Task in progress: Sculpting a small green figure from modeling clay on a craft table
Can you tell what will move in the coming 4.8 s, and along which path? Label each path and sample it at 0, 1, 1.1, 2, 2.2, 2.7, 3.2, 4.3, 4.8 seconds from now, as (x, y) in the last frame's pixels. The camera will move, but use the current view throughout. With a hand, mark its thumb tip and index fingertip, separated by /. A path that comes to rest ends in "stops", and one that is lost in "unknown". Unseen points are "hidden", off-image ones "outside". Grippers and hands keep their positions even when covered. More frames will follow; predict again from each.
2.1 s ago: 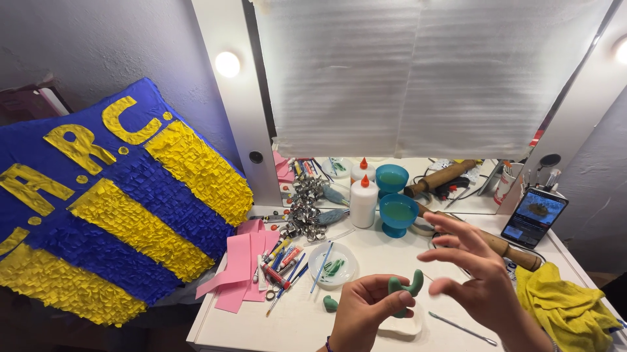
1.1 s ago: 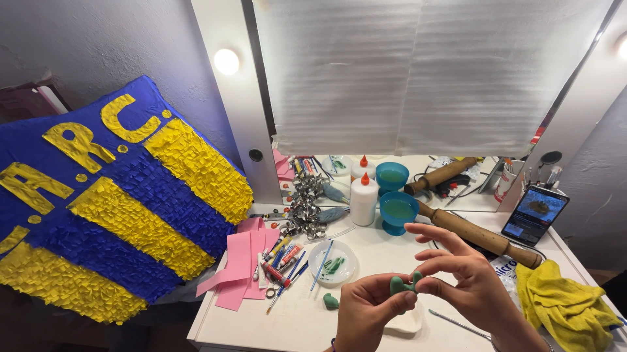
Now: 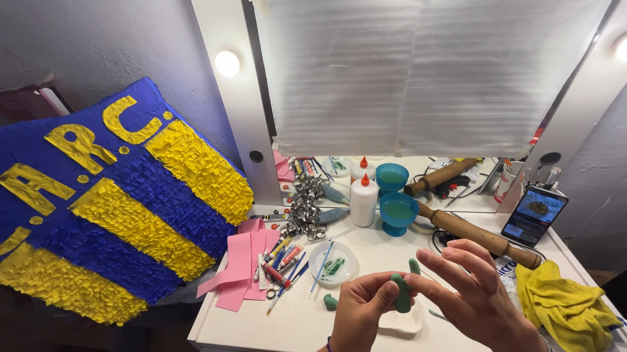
left hand: (398, 282)/(407, 272) (398, 294)/(389, 268) (396, 292)/(387, 270) (401, 300)/(370, 259) stops
right hand: (413, 281)/(406, 274) (408, 302)/(426, 276) (407, 302)/(446, 276) (404, 300)/(416, 292) (406, 300)/(408, 292) (408, 302)/(408, 290) (413, 303)/(409, 291) (409, 297)/(410, 292) (405, 299)/(406, 293)

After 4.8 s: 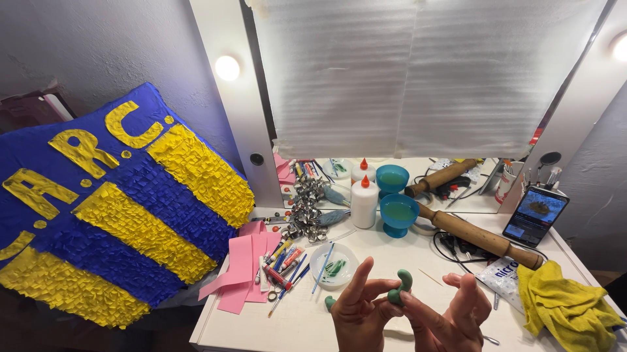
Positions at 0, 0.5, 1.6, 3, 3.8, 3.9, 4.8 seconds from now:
green clay figure with curved limb: (400, 289) (400, 290) (352, 270) (378, 292) (390, 303) (389, 303) (396, 305)
left hand: (401, 303)/(369, 261) (401, 304)/(366, 260) (339, 261)/(354, 249) (374, 272)/(394, 269) (391, 283)/(413, 287) (388, 281)/(412, 287) (396, 284)/(418, 289)
right hand: (406, 300)/(407, 294) (408, 302)/(409, 299) (394, 227)/(403, 215) (413, 324)/(389, 286) (428, 341)/(395, 299) (434, 342)/(397, 301) (446, 341)/(410, 294)

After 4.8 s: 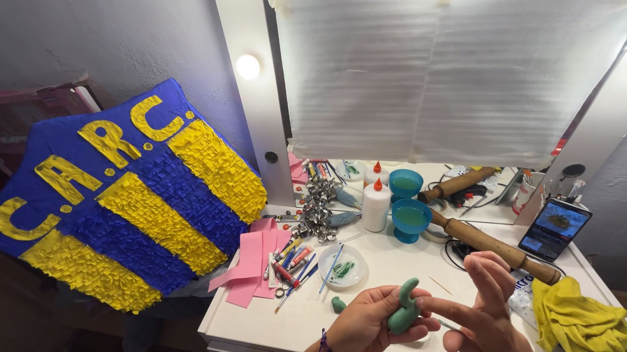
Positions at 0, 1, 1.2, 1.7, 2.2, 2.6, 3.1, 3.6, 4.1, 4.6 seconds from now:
green clay figure with curved limb: (405, 310) (406, 307) (406, 309) (408, 309) (410, 302) (409, 283) (393, 279) (367, 266) (372, 268) (380, 278)
left hand: (406, 290)/(427, 296) (405, 291)/(427, 294) (406, 291)/(427, 292) (407, 290)/(427, 286) (406, 288)/(417, 274) (396, 282)/(397, 264) (390, 288)/(383, 269) (358, 271)/(360, 260) (374, 278)/(360, 262) (378, 286)/(373, 276)
right hand: (455, 349)/(420, 300) outside/(421, 303) outside/(413, 309) (447, 351)/(437, 288) (425, 315)/(462, 262) (410, 309)/(447, 269) (409, 309)/(440, 254) (408, 229)/(413, 218) (411, 227)/(416, 220) (416, 317)/(404, 285)

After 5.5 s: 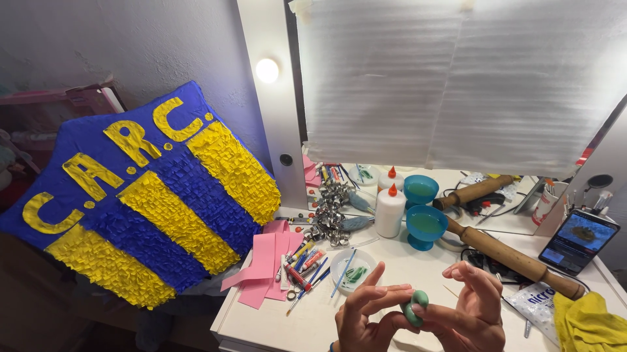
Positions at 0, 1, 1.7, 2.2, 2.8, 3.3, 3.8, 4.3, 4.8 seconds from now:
green clay figure with curved limb: (414, 308) (417, 319) (412, 319) (409, 319) (409, 317) (404, 304) (406, 303) (406, 300) (401, 292)
left hand: (411, 316)/(385, 292) (425, 340)/(411, 315) (417, 327)/(407, 307) (409, 324)/(404, 313) (411, 325)/(403, 312) (397, 310)/(397, 297) (396, 308)/(400, 284) (394, 305)/(399, 278) (400, 308)/(396, 283)
right hand: (411, 314)/(419, 306) (427, 326)/(435, 319) (431, 331)/(423, 311) (411, 326)/(415, 318) (417, 325)/(417, 325) (411, 319)/(434, 281) (412, 309)/(446, 260) (411, 302)/(445, 253) (405, 312)/(449, 273)

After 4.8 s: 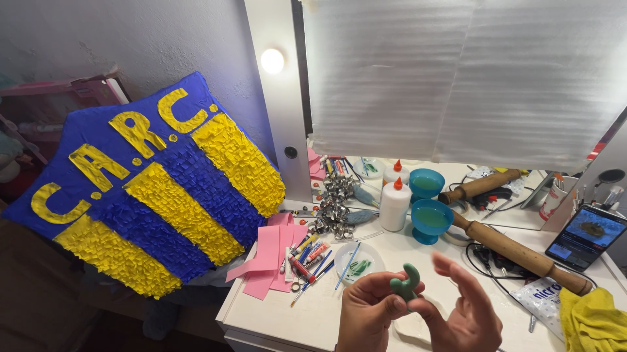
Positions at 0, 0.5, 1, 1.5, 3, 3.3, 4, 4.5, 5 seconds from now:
green clay figure with curved limb: (406, 286) (399, 280) (402, 286) (403, 288) (408, 284) (410, 292) (414, 305) stops
thin metal sculpting tool: hidden hidden hidden hidden (484, 342) (497, 313) (442, 326) stops
left hand: (405, 301)/(401, 276) (403, 296)/(395, 274) (399, 298)/(396, 275) (402, 299)/(396, 277) (398, 289)/(402, 270) (402, 301)/(404, 275) (409, 315)/(406, 291) (412, 318)/(405, 293) (416, 323)/(404, 293)
right hand: (410, 305)/(455, 267) (426, 338)/(405, 292) (441, 340)/(417, 289) (436, 344)/(416, 284) (497, 348)/(489, 326) (506, 327)/(496, 306) outside/(448, 323) outside/(446, 322) outside/(444, 322)

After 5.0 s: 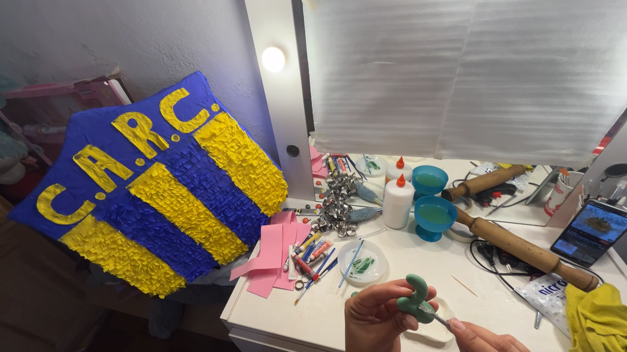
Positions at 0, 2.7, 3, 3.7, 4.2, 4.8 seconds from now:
green clay figure with curved limb: (416, 301) (416, 303) (408, 289) (408, 285) (416, 293) (422, 298)
thin metal sculpting tool: (443, 322) hidden (466, 301) (487, 318) hidden hidden
left hand: (421, 318)/(408, 288) (423, 324)/(409, 296) (404, 302)/(400, 277) (400, 281)/(403, 262) (408, 291)/(409, 265) (418, 295)/(422, 278)

